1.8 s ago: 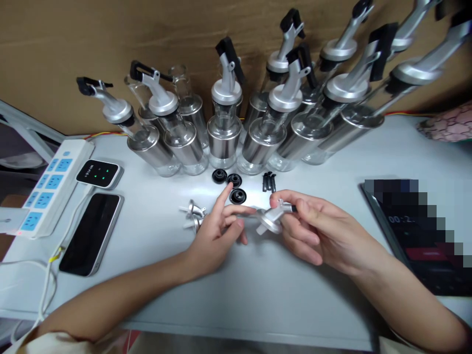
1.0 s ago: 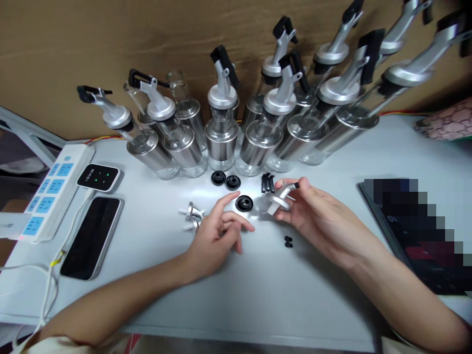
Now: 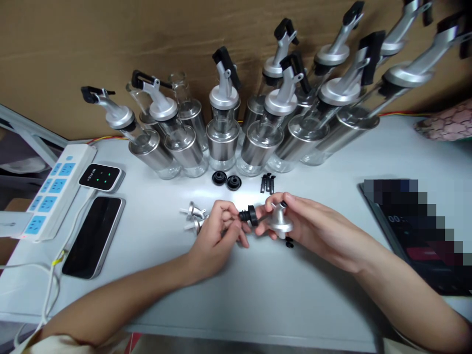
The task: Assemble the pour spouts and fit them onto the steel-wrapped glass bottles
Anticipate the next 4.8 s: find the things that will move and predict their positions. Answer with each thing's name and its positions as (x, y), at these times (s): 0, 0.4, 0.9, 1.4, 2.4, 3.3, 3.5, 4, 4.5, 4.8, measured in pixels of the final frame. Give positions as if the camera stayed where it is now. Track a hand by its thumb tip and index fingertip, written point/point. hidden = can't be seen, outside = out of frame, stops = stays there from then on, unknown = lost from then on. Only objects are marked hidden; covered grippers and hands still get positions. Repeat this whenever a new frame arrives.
silver pour spout: (279, 220) (289, 219) (284, 218) (281, 197) (261, 213) (253, 222) (251, 222) (248, 218) (252, 218) (251, 226)
black ribbed stopper: (249, 215) (249, 218) (252, 219) (252, 221) (251, 222) (247, 232) (245, 231) (246, 228) (250, 228) (250, 236)
left hand: (243, 220)/(238, 218) (245, 216)/(242, 215) (247, 224)/(245, 221) (247, 225)/(245, 221) (249, 229)/(243, 222) (250, 244)/(250, 222) (247, 239)/(249, 220) (251, 234)/(256, 221) (254, 239)/(261, 215) (257, 249)/(253, 227)
right hand: (281, 192)/(270, 209) (284, 189)/(273, 209) (288, 191)/(274, 209) (301, 180)/(281, 190) (284, 198)/(267, 204) (261, 209)/(245, 214) (260, 212)/(242, 215) (255, 225)/(251, 216) (257, 232)/(252, 219) (257, 237)/(251, 230)

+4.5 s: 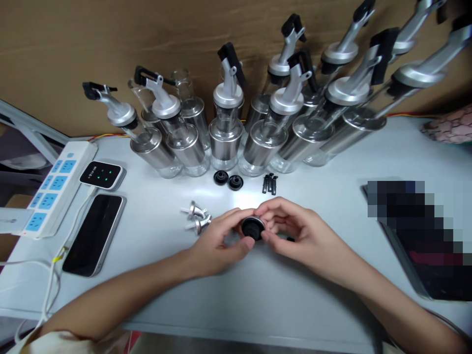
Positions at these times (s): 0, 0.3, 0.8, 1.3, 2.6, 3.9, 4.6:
silver pour spout: (254, 218) (253, 226) hidden hidden (255, 245) (253, 220) (246, 223)
black ribbed stopper: (252, 228) (252, 237) (253, 229) (252, 229) (251, 237) (253, 233) (241, 232)
left hand: (256, 240)/(263, 215) (259, 250)/(255, 227) (254, 234)/(259, 218) (254, 234)/(260, 221) (249, 245)/(249, 237) (251, 241)/(254, 225) (257, 241)/(245, 202)
right hand: (259, 233)/(254, 219) (258, 238)/(252, 231) (257, 231)/(254, 224) (255, 229)/(254, 223) (259, 246)/(250, 237) (261, 237)/(262, 230) (278, 202)/(277, 207)

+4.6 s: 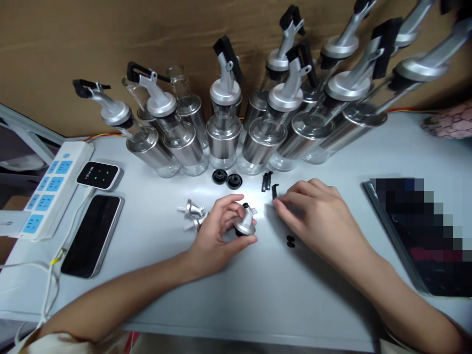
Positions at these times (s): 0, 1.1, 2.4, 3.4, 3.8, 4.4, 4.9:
silver pour spout: (246, 222) (249, 222) (234, 225) (234, 224) (234, 225) (234, 229) (232, 230)
black ribbed stopper: (240, 232) (242, 232) (225, 232) (225, 230) (224, 231) (224, 233) (222, 235)
black spout lever: (274, 192) (261, 204) (251, 212) (254, 219) (251, 221) (252, 228) (250, 229)
left hand: (257, 240)/(244, 201) (254, 241)/(251, 193) (247, 227)/(251, 207) (249, 222)/(252, 208) (247, 223)/(250, 209) (251, 230)/(251, 216) (251, 230)/(250, 217)
right hand: (277, 201)/(276, 206) (268, 212)/(273, 220) (263, 219)/(257, 220) (258, 233)/(263, 243) (257, 228)/(253, 218) (254, 234)/(253, 224) (252, 235)/(258, 230)

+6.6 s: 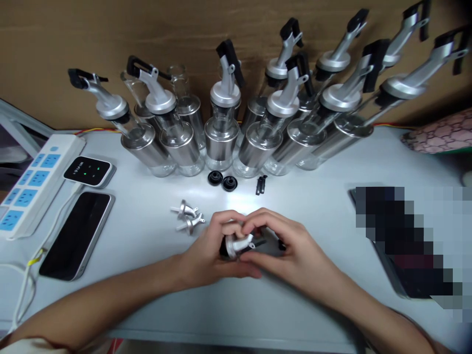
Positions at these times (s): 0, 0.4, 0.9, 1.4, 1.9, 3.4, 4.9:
silver pour spout: (237, 245) (237, 245) (259, 233) (302, 226) hidden (323, 145) (264, 152)
black ribbed stopper: (223, 247) (224, 246) (243, 234) hidden hidden (308, 154) (253, 164)
black spout lever: (258, 242) (256, 239) (276, 241) hidden hidden (378, 51) (288, 127)
steel-wrapped glass bottle: hidden hidden hidden hidden hidden (249, 231) (240, 236)
left hand: (262, 280)/(244, 223) (257, 264)/(246, 225) (255, 253)/(250, 240) (253, 248)/(254, 242) (254, 250)/(253, 240) (254, 284)/(247, 248) (254, 286)/(251, 229)
right hand: (239, 251)/(244, 237) (246, 246)/(247, 237) (283, 234)/(272, 229) (261, 204)/(264, 219) (235, 43)/(222, 52) unknown

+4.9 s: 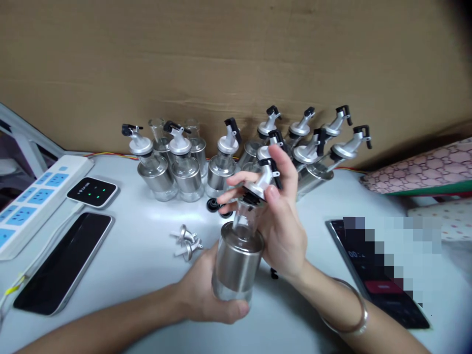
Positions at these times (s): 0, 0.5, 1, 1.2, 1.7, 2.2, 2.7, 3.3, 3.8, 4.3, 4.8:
silver pour spout: (258, 189) (257, 202) (240, 196) (262, 146) (229, 121) (237, 119) stops
black ribbed stopper: (252, 200) (248, 215) (235, 216) (247, 169) hidden hidden hidden hidden hidden hidden hidden
black spout lever: (275, 172) (270, 179) (248, 174) (277, 109) (240, 107) (244, 107) stops
steel-wrapped glass bottle: (238, 261) (238, 267) (230, 271) (222, 225) (216, 167) hidden hidden hidden hidden hidden hidden
silver pour spout: (189, 251) (189, 251) (189, 251) (189, 251) (189, 251) (189, 251) (207, 246) (234, 240) (240, 251) (238, 277) (240, 259)
left hand: (252, 310)/(248, 254) (249, 319)/(248, 262) (244, 316)/(247, 251) (232, 264)/(230, 228) (235, 252)/(238, 241) (242, 266)/(244, 260) (243, 278)/(252, 283) (233, 251)/(241, 259) (237, 253)/(244, 242) (238, 262)/(236, 283) (252, 275)/(236, 269)
right hand: (261, 185)/(264, 153) (270, 205)/(258, 209) (223, 242)/(237, 199) (232, 188)/(249, 154) (214, 147)/(211, 128) (202, 184)/(197, 177) (196, 235)/(189, 238) (240, 244)/(245, 249) (247, 253)/(239, 258) (245, 266)/(231, 253) (253, 253)/(245, 246)

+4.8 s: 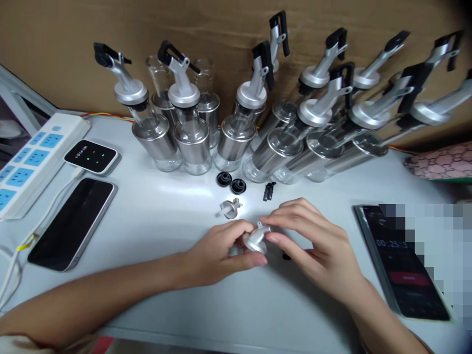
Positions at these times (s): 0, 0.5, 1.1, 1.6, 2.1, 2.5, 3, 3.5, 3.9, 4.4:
silver pour spout: (255, 239) (243, 230) (242, 230) (245, 235) (246, 240) (243, 244) (287, 225) (288, 222) (305, 222) (304, 222)
small black spout cap: (286, 258) (286, 256) (276, 241) (265, 224) (265, 229) (261, 232) (316, 220) (310, 212) (321, 215) (336, 218)
black ribbed stopper: (224, 179) (224, 179) (224, 179) (224, 179) (224, 179) (224, 179) (224, 179) (224, 180) (226, 176) (261, 241)
left hand: (268, 256)/(247, 247) (259, 246)/(246, 236) (259, 249)/(245, 240) (262, 256)/(244, 243) (262, 261)/(244, 247) (263, 267)/(243, 247) (225, 185)/(233, 168) (220, 185)/(230, 180) (225, 183)/(230, 179) (257, 253)/(258, 244)
right hand: (271, 234)/(263, 225) (286, 257)/(282, 254) (266, 232)/(271, 234) (266, 228)/(258, 222) (264, 231)/(254, 225) (264, 239)/(251, 227) (298, 223)/(303, 216) (296, 215)/(294, 213) (316, 211)/(307, 210) (316, 218)/(336, 216)

